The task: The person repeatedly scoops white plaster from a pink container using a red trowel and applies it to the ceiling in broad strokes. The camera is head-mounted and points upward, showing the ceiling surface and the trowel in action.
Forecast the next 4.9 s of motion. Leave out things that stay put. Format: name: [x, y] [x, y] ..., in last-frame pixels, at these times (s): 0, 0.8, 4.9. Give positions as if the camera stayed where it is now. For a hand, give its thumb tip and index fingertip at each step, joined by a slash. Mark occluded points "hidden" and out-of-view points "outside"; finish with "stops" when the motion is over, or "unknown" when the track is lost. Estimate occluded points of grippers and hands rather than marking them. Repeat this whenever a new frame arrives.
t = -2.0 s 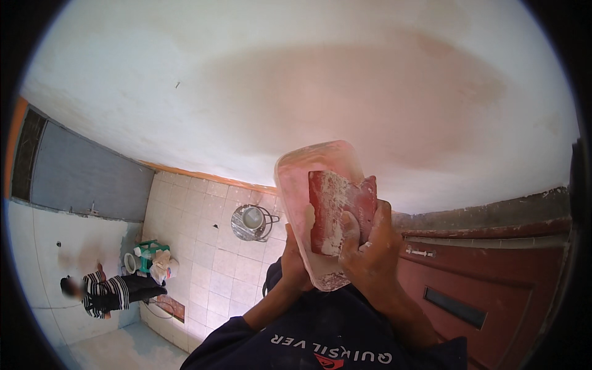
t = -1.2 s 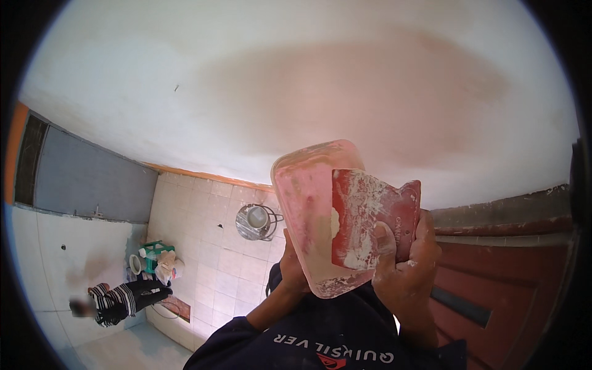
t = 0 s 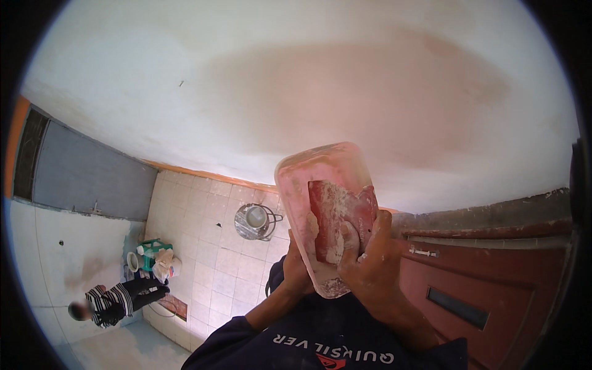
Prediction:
pink plastic container: [319, 208] [330, 214] [320, 205]
red plaster trowel: [340, 220] [326, 228] [390, 201]
left hand: [299, 232]/[312, 214] [303, 241]/[316, 224] [279, 208]/[308, 187]
right hand: [349, 232]/[365, 221] [335, 241]/[347, 225] [409, 205]/[407, 192]

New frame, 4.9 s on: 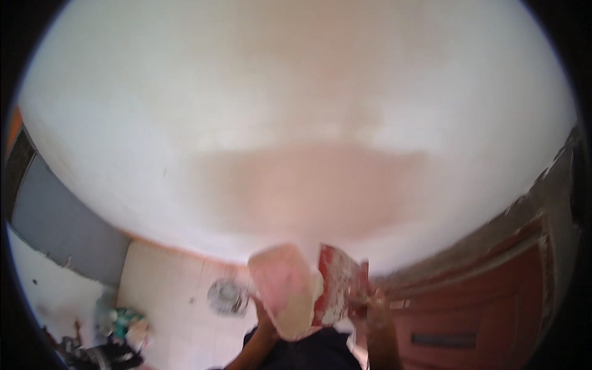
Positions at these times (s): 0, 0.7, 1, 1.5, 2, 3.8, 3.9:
pink plastic container: [285, 290] [263, 267] [271, 284] [269, 283] [277, 283] hidden hidden
red plaster trowel: [339, 285] [389, 102] outside outside outside hidden outside
left hand: [250, 293]/[275, 275] [230, 271]/[255, 257] [232, 293]/[259, 271] [231, 289]/[260, 271] [240, 291]/[266, 273] unknown
right hand: [356, 286]/[354, 276] [383, 132]/[393, 114] [370, 31]/outside outside [474, 57]/[468, 7] [435, 3]/outside [412, 13]/outside

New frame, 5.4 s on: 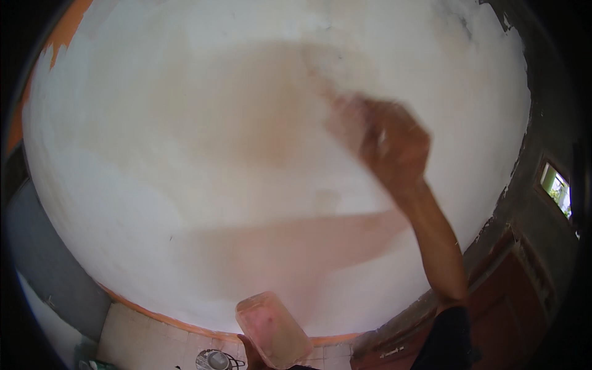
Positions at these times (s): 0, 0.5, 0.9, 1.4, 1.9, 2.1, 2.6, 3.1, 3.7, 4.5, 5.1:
red plaster trowel: [347, 116] [300, 178] [323, 103] [376, 78] [389, 72] [320, 171] [365, 87] [363, 56] [357, 31] [348, 137] [347, 164]
right hand: [371, 122]/[360, 107] [319, 188]/[311, 174] [335, 126]/[330, 116] [377, 107]/[375, 92] [394, 109]/[392, 93] [328, 186]/[324, 175] [368, 119]/[363, 105] [369, 79]/[365, 66] [370, 59]/[364, 46] [350, 163]/[346, 149] [366, 183]/[361, 175]

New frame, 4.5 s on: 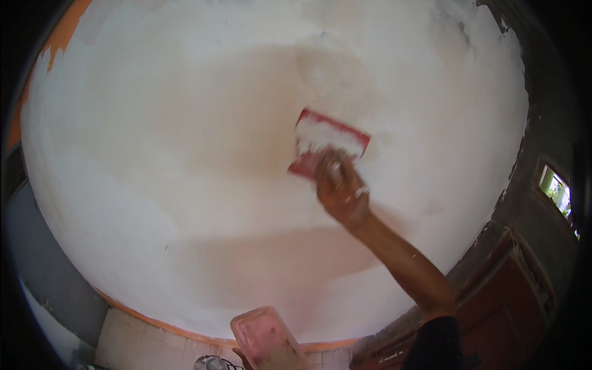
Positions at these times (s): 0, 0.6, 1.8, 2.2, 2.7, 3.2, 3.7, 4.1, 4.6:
pink plastic container: hidden hidden [288, 347] [293, 350] [299, 350] [299, 345] [302, 345] [306, 345] [310, 343]
red plaster trowel: [327, 144] [326, 174] [337, 336] [325, 345] [316, 353] [319, 349] [323, 344] [315, 348] [315, 348]
right hand: [330, 172]/[325, 157] [347, 194]/[340, 186] [347, 337]/[355, 325] [328, 350]/[339, 338] [320, 357]/[333, 351] [323, 351]/[335, 345] [328, 346]/[341, 348] [324, 350]/[337, 355] [323, 347]/[336, 346]

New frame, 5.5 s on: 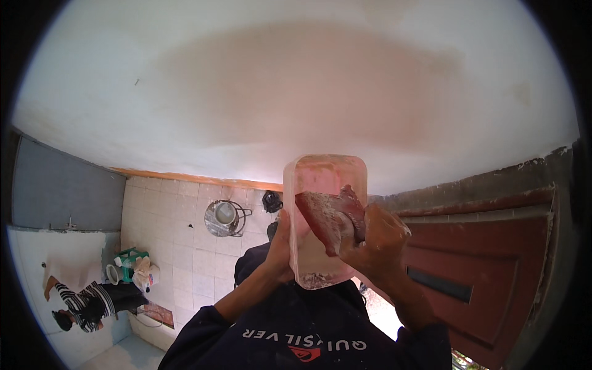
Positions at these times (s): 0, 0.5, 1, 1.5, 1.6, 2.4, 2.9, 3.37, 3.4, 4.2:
pink plastic container: [326, 213] [317, 215] [321, 204] [315, 208] [315, 207] [311, 208] [317, 213] [329, 216] [323, 217] [302, 197]
red plaster trowel: [331, 218] [320, 218] [328, 216] [372, 209] [372, 207] [384, 207] [392, 202] [528, 170] [536, 166] [537, 123]
left hand: [282, 207]/[315, 203] [276, 210]/[312, 204] [278, 204]/[315, 199] [263, 200]/[312, 195] [264, 199]/[312, 193] [260, 203]/[320, 208] [275, 209]/[333, 218] [286, 208]/[340, 217] [284, 209]/[338, 217] [265, 213]/[316, 198]
right hand: [344, 220]/[365, 225] [333, 217]/[355, 219] [343, 201]/[363, 213] [386, 222]/[398, 206] [388, 227]/[404, 206] [395, 223]/[399, 215] [397, 226]/[401, 212] [511, 182]/[521, 178] [520, 172]/[531, 167] [528, 134]/[542, 126]

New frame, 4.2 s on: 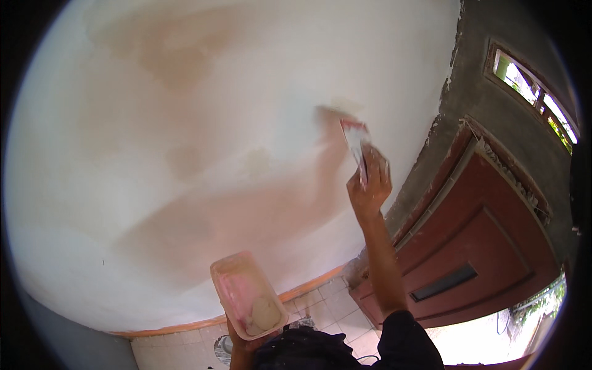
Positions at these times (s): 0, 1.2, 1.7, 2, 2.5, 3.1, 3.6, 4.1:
pink plastic container: [248, 295] [237, 294] [239, 292] [236, 298] [237, 299] [236, 298] stops
red plaster trowel: [357, 146] [362, 149] [344, 164] [363, 110] [372, 131] [361, 149] [358, 156] [346, 160]
left hand: [232, 310]/[258, 292] [244, 324]/[244, 291] [247, 320]/[246, 290] [244, 327]/[245, 295] [231, 318]/[244, 296] [237, 328]/[245, 296] [244, 332]/[240, 299] [229, 328]/[240, 297]
right hand: [357, 160]/[360, 145] [365, 162]/[368, 150] [347, 177]/[346, 165] [372, 130]/[371, 115] [370, 152]/[370, 138] [374, 167]/[372, 156] [364, 169]/[363, 157] [343, 174]/[345, 163]

